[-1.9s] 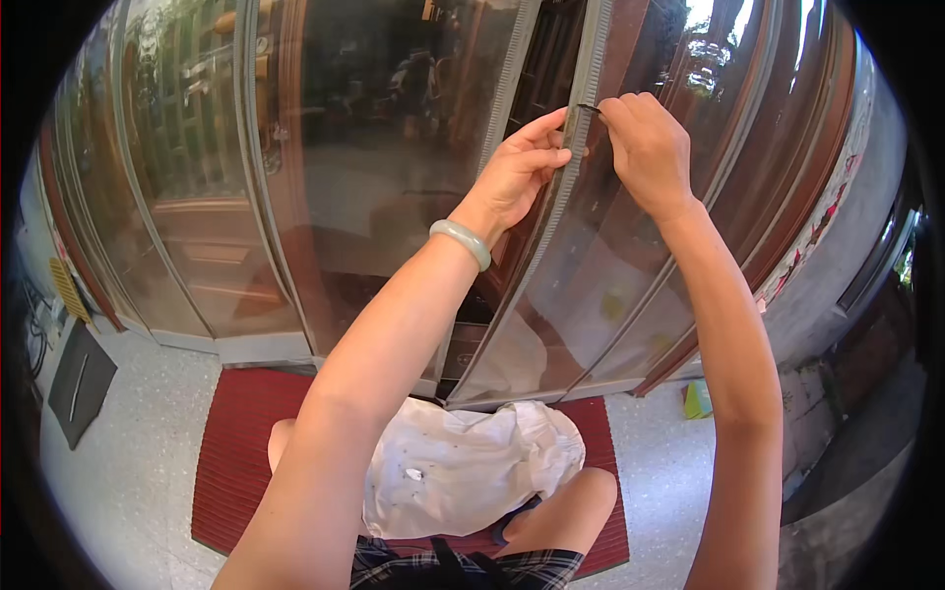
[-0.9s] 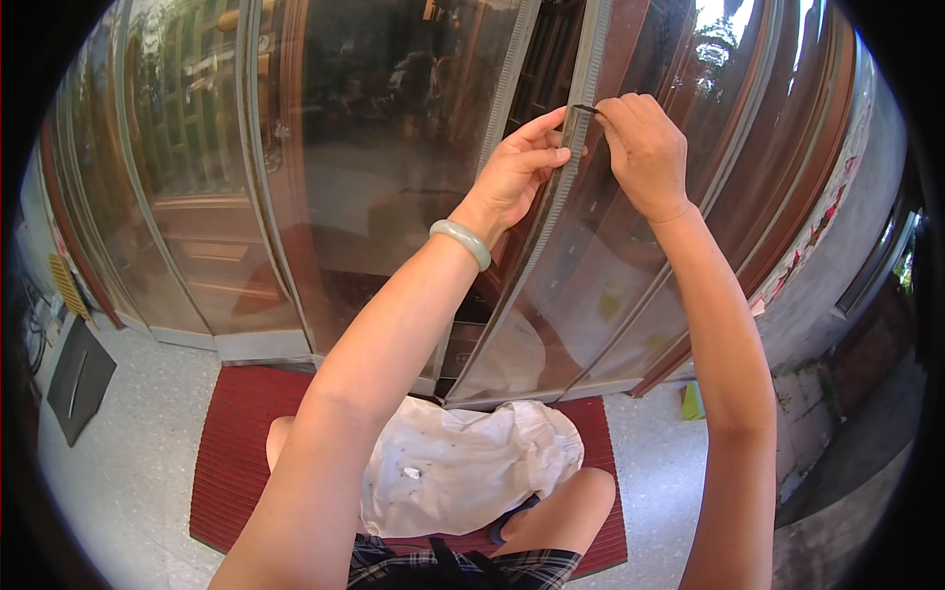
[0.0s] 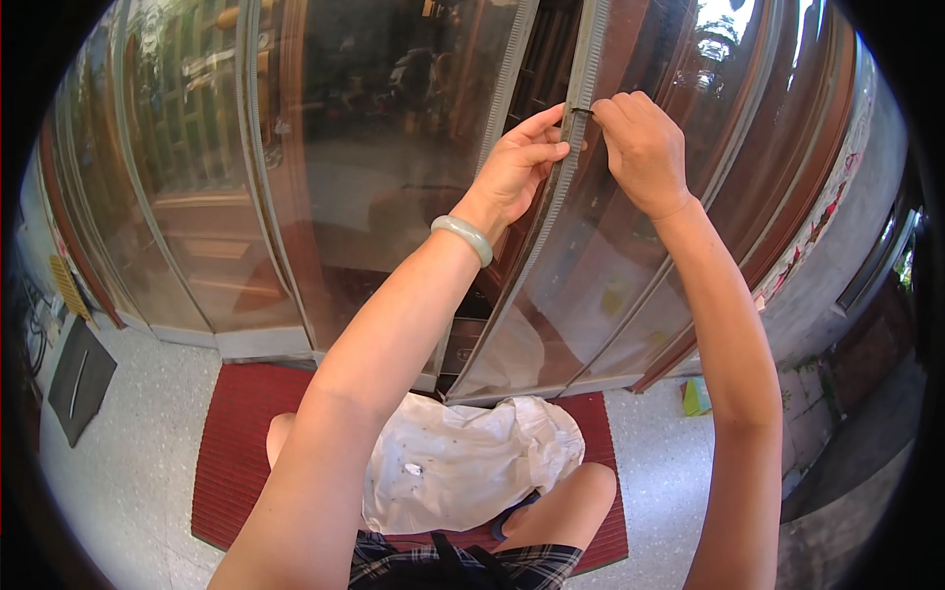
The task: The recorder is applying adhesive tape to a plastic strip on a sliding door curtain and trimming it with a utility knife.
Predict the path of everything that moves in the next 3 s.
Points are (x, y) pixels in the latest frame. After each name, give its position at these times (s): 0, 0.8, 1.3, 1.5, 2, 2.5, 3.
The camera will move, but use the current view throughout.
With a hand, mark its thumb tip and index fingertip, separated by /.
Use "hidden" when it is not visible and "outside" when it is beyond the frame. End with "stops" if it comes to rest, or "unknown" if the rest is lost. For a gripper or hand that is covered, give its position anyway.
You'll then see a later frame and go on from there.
utility knife blade: (583, 111) (593, 101) (577, 97) (577, 89) (570, 95) (569, 102) (568, 118)
right hand: (609, 126)/(605, 123) (603, 117)/(616, 119) (600, 112)/(609, 115) (597, 106)/(605, 110) (595, 122)/(602, 118) (598, 126)/(600, 121) (596, 133)/(597, 129)

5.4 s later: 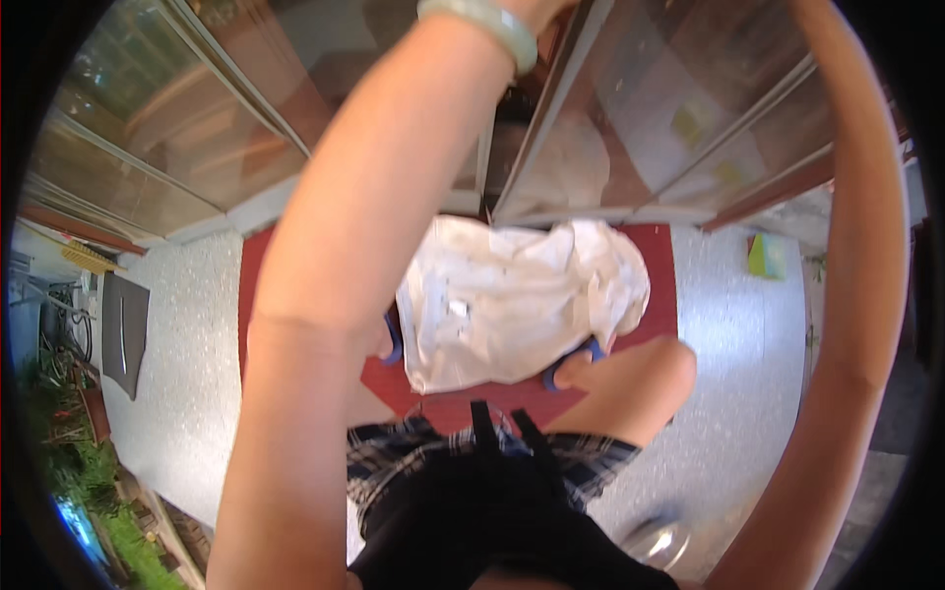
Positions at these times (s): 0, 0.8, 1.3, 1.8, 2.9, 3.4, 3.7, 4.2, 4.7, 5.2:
clear plastic curtain panel with gray edging: (635, 74) (743, 20) (746, 29) (749, 40) (744, 27) (736, 30) (737, 35) (736, 34) (709, 48) (729, 50)

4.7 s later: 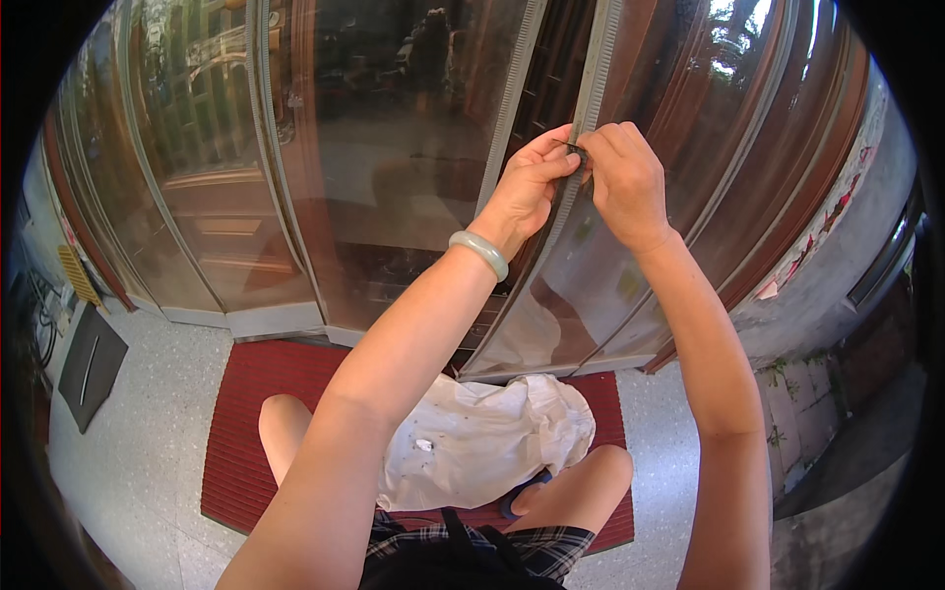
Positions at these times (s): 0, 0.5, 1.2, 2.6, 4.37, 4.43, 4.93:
utility knife blade: (571, 146) (578, 124) (581, 116) (589, 117) (497, 396) (491, 409) (489, 431)
clear plastic curtain panel with gray edging: (602, 239) (612, 237) (610, 234) (613, 237) hidden (492, 345) (497, 336)
right hand: (598, 162)/(589, 146) (603, 149)/(596, 131) (606, 143)/(602, 122) (616, 141)/(611, 124) (510, 397)/(511, 392) (501, 415)/(500, 411) (493, 440)/(492, 436)

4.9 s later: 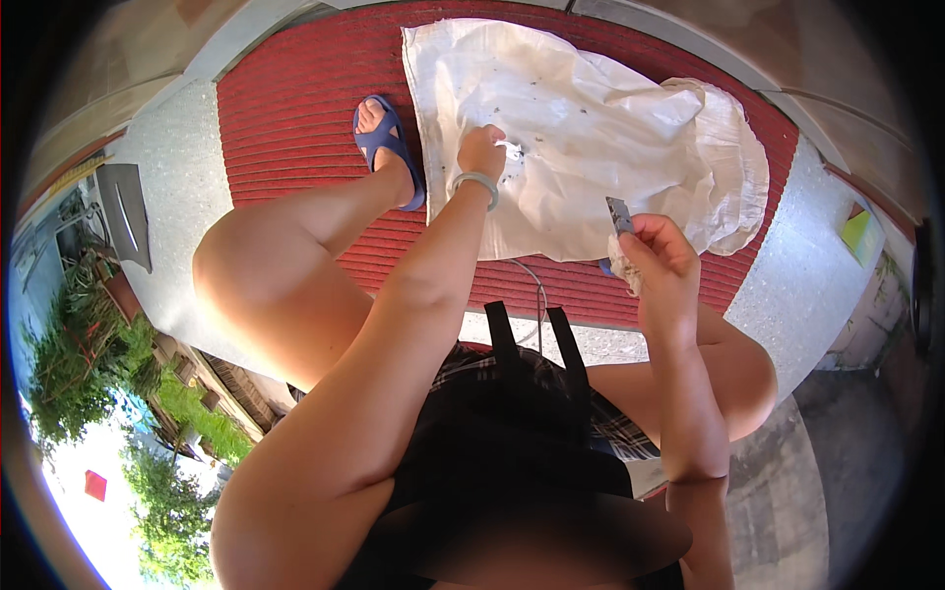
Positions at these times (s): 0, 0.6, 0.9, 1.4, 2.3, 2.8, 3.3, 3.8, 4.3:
utility knife blade: (620, 217) (619, 182) (631, 181) (597, 314) (603, 314) (615, 303) (567, 323) (577, 329) (556, 291)
clear plastic curtain panel with gray edging: (788, 492) (826, 502) stops
small stained white tissue wad: (511, 149) (530, 130) (561, 168) (555, 362) (523, 358) (517, 313) (543, 310) (544, 299) (538, 284)
left hand: (498, 146)/(501, 137) (527, 131)/(520, 133) (548, 153)/(544, 148) (546, 264)/(551, 252) (521, 270)/(520, 257) (518, 249)/(501, 235) (540, 265)/(534, 249) (538, 261)/(525, 248) (538, 255)/(542, 245)
right hand: (621, 239)/(623, 229) (623, 203)/(622, 193) (636, 211)/(639, 191) (635, 332)/(635, 336) (644, 336)/(640, 346) (609, 336)/(619, 320) (588, 349)/(593, 347) (596, 349)/(590, 346) (584, 316)/(582, 323)

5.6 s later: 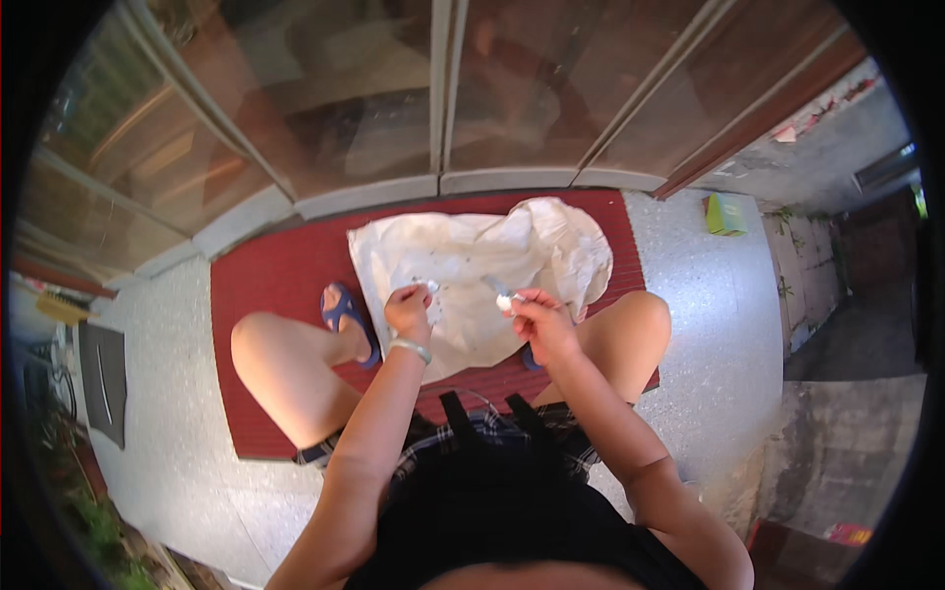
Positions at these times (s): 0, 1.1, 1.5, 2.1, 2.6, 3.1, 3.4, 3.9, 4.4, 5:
utility knife blade: (498, 286) (541, 204) (566, 191) (577, 205) (587, 219) (562, 202) (538, 188) (550, 184) stops
left hand: (424, 284)/(419, 286) (411, 42)/(407, 26) outside outside outside outside outside outside outside outside
right hand: (516, 301)/(516, 295) (553, 214)/(551, 211) (577, 209)/(578, 206) (585, 219)/(584, 214) (593, 229)/(592, 225) (569, 213)/(568, 208) (550, 203)/(547, 195) (563, 198)/(560, 191) stops

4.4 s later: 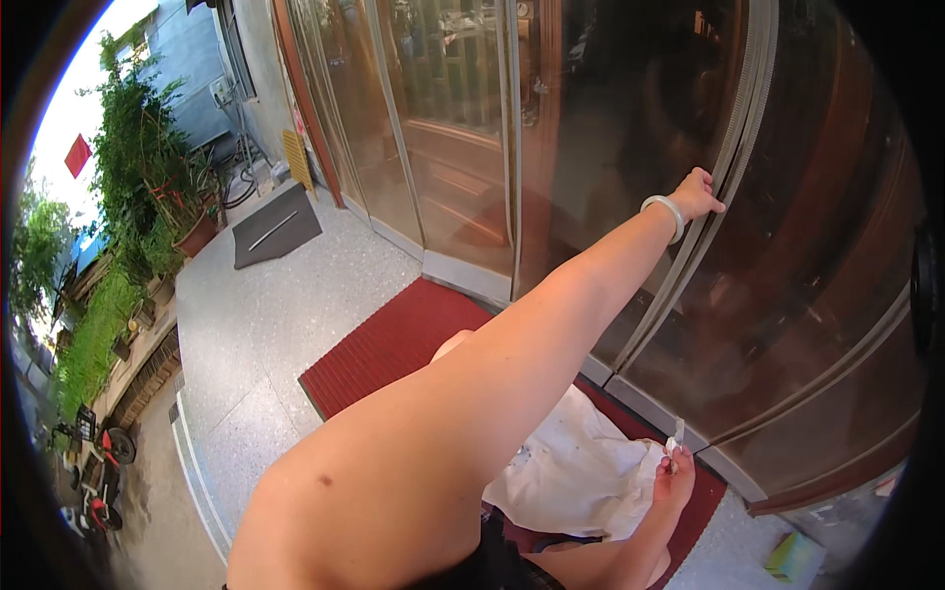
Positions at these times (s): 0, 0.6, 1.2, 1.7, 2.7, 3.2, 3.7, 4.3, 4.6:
utility knife blade: (679, 432) (676, 434) (669, 435) (712, 408) (778, 154) (776, 163) (787, 162) (771, 181) (774, 196)
clear plastic curtain panel with gray edging: (805, 236) (805, 236) (796, 290) (806, 301) (811, 332) (808, 341) (810, 340) (802, 349) (799, 355)
left hand: (724, 209)/(711, 182) (741, 215)/(724, 189) (726, 227)/(721, 204) (747, 251)/(748, 240) (745, 275)/(755, 251) (748, 277)/(760, 258) (747, 277)/(759, 259) (747, 280)/(759, 254) (755, 275)/(766, 243)
right hand: (677, 450)/(681, 445) (674, 452)/(678, 446) (669, 453)/(671, 448) (717, 427)/(714, 417) (803, 173)/(795, 156) (803, 188)/(791, 173) (813, 188)/(802, 173) (790, 207)/(787, 190) (789, 214)/(787, 202)

